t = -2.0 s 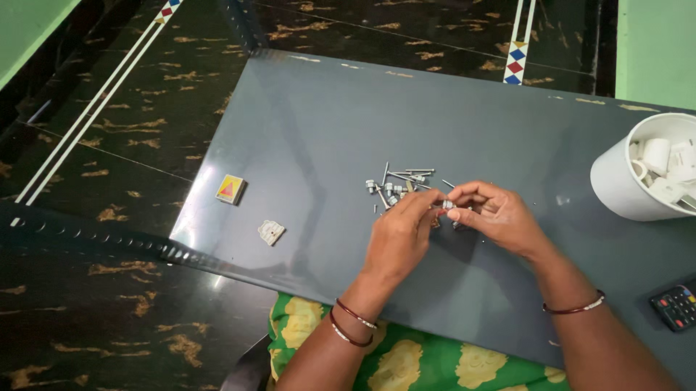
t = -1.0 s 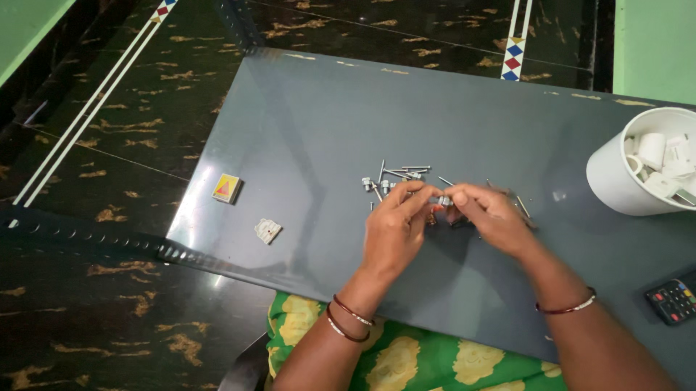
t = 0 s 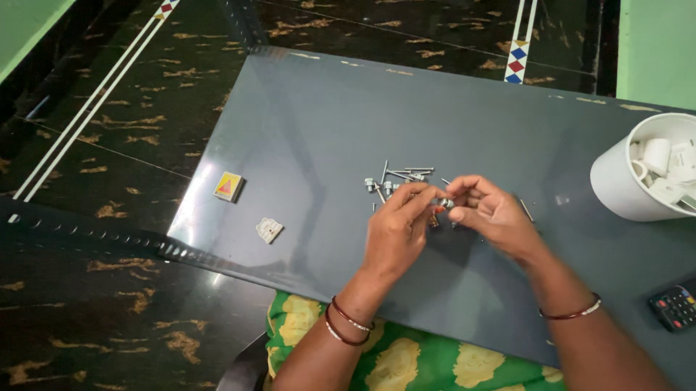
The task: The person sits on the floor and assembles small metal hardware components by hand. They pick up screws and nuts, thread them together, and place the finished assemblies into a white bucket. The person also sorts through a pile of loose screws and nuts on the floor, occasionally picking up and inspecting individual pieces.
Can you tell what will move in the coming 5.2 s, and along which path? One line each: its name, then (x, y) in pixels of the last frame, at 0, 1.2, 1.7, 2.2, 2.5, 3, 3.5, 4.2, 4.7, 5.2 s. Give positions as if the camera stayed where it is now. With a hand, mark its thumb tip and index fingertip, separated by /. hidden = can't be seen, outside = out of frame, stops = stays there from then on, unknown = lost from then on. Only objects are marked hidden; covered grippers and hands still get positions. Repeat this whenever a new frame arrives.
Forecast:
right hand: (459, 211)/(452, 193) (464, 197)/(442, 198) (464, 191)/(433, 197) (453, 200)/(440, 194) (459, 198)/(433, 196) (455, 202)/(436, 205) (451, 208)/(440, 202) (448, 211)/(441, 199) (446, 214)/(446, 192) (453, 209)/(451, 192)

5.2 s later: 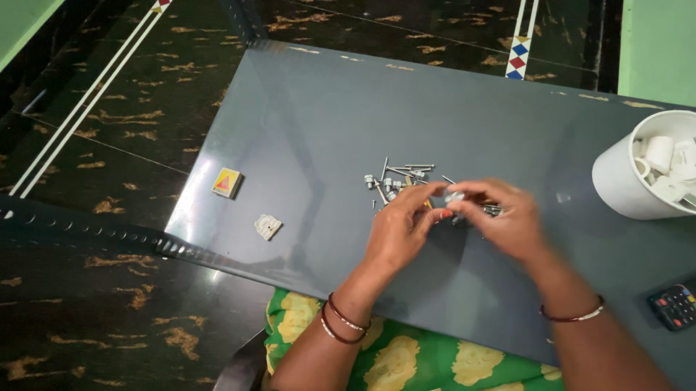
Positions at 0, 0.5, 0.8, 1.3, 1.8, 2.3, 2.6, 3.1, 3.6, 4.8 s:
silver bolt with nut: (454, 198) (541, 159) (535, 165) stops
silver bolt with nut: hidden (467, 198) (467, 198) (465, 199) (456, 195) (449, 206) stops
left hand: (439, 213)/(440, 185) (431, 199)/(430, 183) (429, 198)/(428, 183) (429, 198)/(431, 186) (439, 206)/(439, 189) (438, 210)/(446, 194) (440, 211)/(445, 195) (433, 211)/(446, 195) (438, 209)/(447, 196) (433, 208)/(444, 192)
right hand: (455, 205)/(454, 187) (535, 164)/(546, 154) (552, 148)/(556, 148) (468, 212)/(471, 191) (461, 205)/(458, 188) (459, 208)/(447, 204) (458, 206)/(449, 213) (458, 206)/(444, 215) (456, 212)/(447, 213) (455, 208)/(444, 200)

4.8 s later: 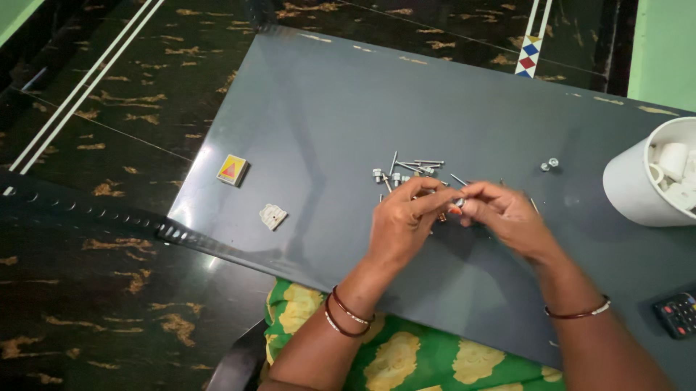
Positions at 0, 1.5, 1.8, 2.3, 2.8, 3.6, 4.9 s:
silver bolt with nut: (459, 202) (470, 197) (464, 197) (454, 197) (450, 195) (446, 195) (522, 154)
left hand: (444, 204)/(457, 189) (450, 202)/(466, 181) (449, 204)/(459, 182) (437, 194)/(447, 179) (437, 193)/(446, 180) (439, 193)/(444, 184) (435, 183)/(437, 164)
right hand: (465, 205)/(453, 197) (485, 201)/(474, 194) (481, 201)/(467, 190) (471, 192)/(450, 202) (460, 208)/(459, 186) (449, 220)/(464, 186) (524, 156)/(537, 147)

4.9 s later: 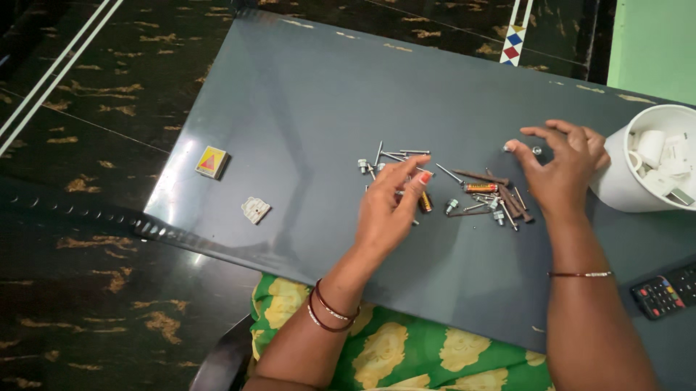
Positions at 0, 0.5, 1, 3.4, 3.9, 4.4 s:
left hand: (425, 177)/(426, 158) (273, 151)/(269, 125) (379, 167)/(359, 142) (369, 154)/(370, 148) stops
right hand: (510, 150)/(523, 141) (454, 214)/(452, 194) (460, 195)/(458, 179) unknown

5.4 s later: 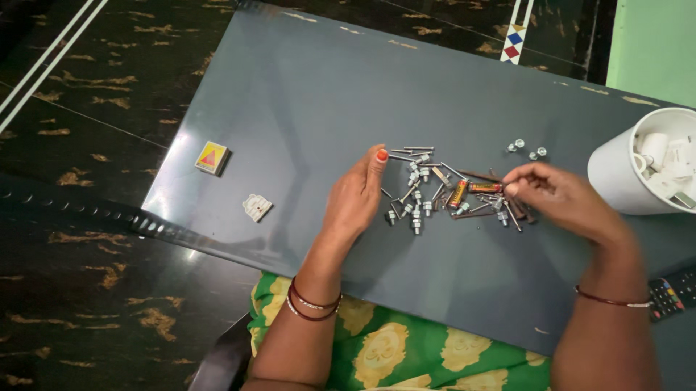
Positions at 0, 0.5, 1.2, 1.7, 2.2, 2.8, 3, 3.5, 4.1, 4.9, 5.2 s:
thin rusty nail: (474, 215) (474, 215) (474, 215) (474, 215) (474, 215) (478, 238) (481, 219) stops
silver bolt with nut: (502, 217) (502, 217) (502, 217) (502, 217) (502, 217) (507, 235) stops
right hand: (513, 192)/(505, 187) (479, 233)/(481, 224) (534, 208)/(529, 205) (664, 159)/(668, 157) (547, 172)/(548, 167) (518, 234)/(504, 225) (518, 207)/(514, 197) (509, 219)/(508, 197) (517, 214)/(521, 200) (528, 204)/(523, 196) (503, 215)/(502, 198)

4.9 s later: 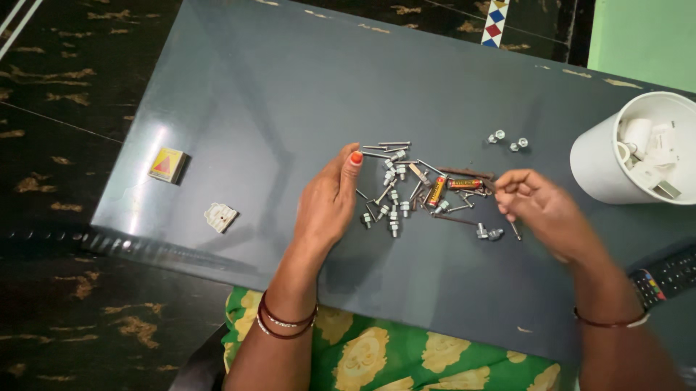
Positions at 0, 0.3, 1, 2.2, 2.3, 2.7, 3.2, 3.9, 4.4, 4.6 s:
long thick rusty nail: (468, 173) (468, 173) (468, 173) (468, 173) (468, 173) (468, 173) (468, 173) (472, 173) (470, 151) (470, 151)
silver nail: (514, 230) (514, 230) (514, 230) (514, 230) (514, 230) (514, 230) (514, 230) (528, 234) stops
right hand: (501, 200)/(497, 191) (476, 212)/(475, 195) (481, 211)/(483, 194) (490, 206)/(495, 194) (532, 189)/(539, 180) (669, 156)/(663, 150) (519, 186)/(530, 177) (509, 210)/(521, 196) (501, 196)/(514, 181) (496, 176)/(498, 158)

